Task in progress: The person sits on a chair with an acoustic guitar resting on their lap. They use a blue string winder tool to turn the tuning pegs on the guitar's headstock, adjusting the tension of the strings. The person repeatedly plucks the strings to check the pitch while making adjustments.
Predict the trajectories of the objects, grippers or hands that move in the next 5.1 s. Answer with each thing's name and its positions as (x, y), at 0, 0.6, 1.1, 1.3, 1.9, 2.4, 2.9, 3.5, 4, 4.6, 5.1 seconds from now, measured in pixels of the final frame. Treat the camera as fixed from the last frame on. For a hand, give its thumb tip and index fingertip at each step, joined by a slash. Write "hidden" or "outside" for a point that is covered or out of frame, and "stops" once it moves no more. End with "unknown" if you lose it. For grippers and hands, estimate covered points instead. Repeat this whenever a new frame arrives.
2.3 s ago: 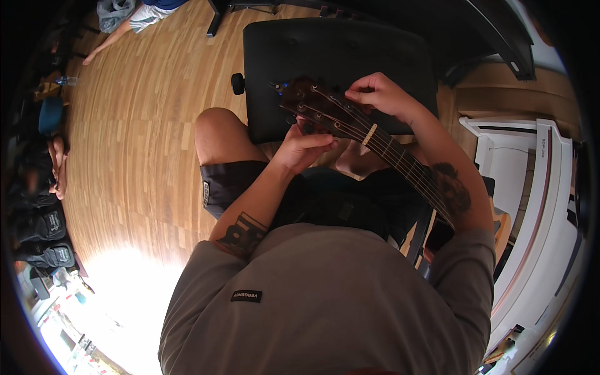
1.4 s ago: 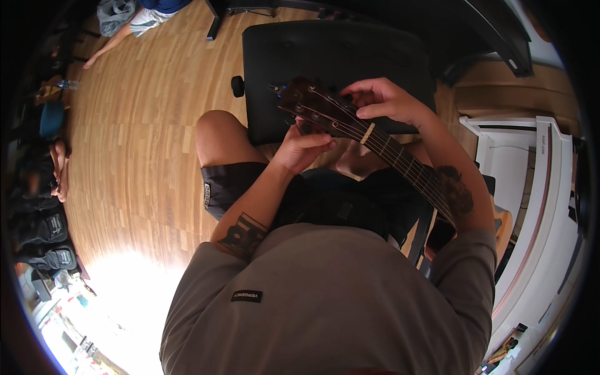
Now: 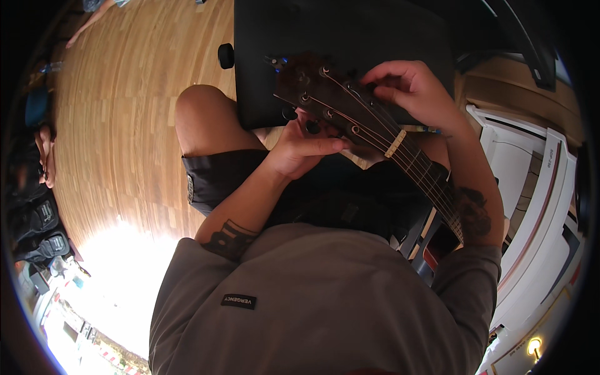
right hand: (375, 90)/(363, 82) (370, 85)/(362, 85) (374, 86)/(366, 83) (376, 87)/(368, 84) (361, 83)/(363, 93) (364, 84)/(363, 93) (367, 90)/(363, 89) (359, 76)/(367, 85) (360, 75)/(361, 82) (366, 83)/(362, 88) (361, 74)/(371, 87)

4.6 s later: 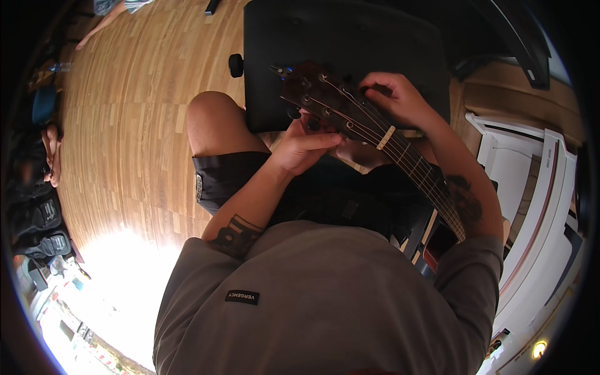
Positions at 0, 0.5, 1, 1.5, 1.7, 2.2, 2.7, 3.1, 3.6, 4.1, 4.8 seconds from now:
blue-handled wire cutters: (285, 71) (285, 71) (285, 71) (285, 71) (285, 71) (356, 52) (380, 50) stops
right hand: (362, 89)/(359, 93) (357, 81)/(368, 93) (365, 91)/(359, 96) (350, 80)/(343, 70) (341, 87)/(337, 73) (382, 60)/(385, 58) (379, 68)/(389, 79) (355, 87)/(362, 108) (371, 95)/(361, 92) (372, 94)/(373, 92) (359, 91)/(358, 99)

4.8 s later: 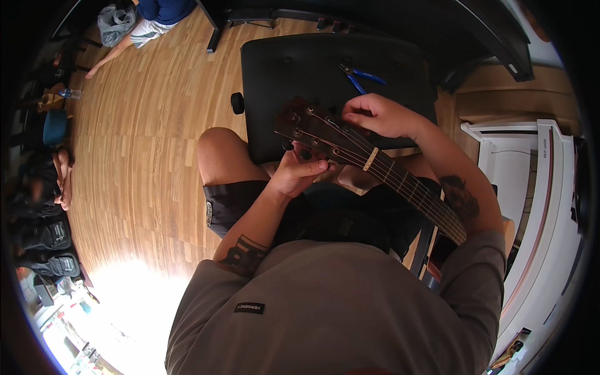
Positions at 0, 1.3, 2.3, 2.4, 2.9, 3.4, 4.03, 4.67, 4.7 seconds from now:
right hand: (344, 118)/(345, 126) (346, 113)/(344, 119) (342, 104)/(351, 120) (336, 102)/(354, 121) (340, 110)/(348, 129) (347, 117)/(346, 114) (343, 109)/(349, 124) (348, 122)/(342, 117) (349, 123)/(342, 117)

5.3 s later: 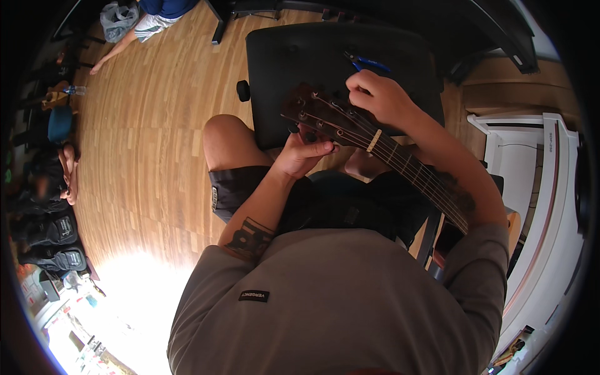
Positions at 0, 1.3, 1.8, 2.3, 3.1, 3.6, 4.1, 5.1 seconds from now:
right hand: (355, 100)/(355, 96) (352, 98)/(361, 109) (348, 100)/(350, 107) (348, 95)/(357, 109) (351, 104)/(346, 106) (341, 95)/(352, 108) (349, 105)/(346, 106) (348, 102)/(344, 106)

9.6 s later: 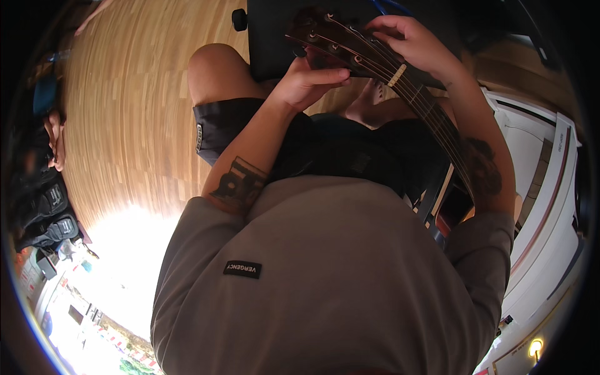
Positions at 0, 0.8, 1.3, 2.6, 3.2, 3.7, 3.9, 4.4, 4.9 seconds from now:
acoustic guitar with dark brown headstock: (397, 76) (401, 77) (400, 79) (392, 79) (388, 79) stops
right hand: (374, 35)/(364, 32) (371, 26)/(373, 37) (376, 23)/(366, 28) (364, 28)/(368, 41) (369, 38)/(364, 33) (363, 33)/(361, 39) (366, 43)/(357, 37) (355, 29)/(357, 39) (370, 40)/(362, 34)

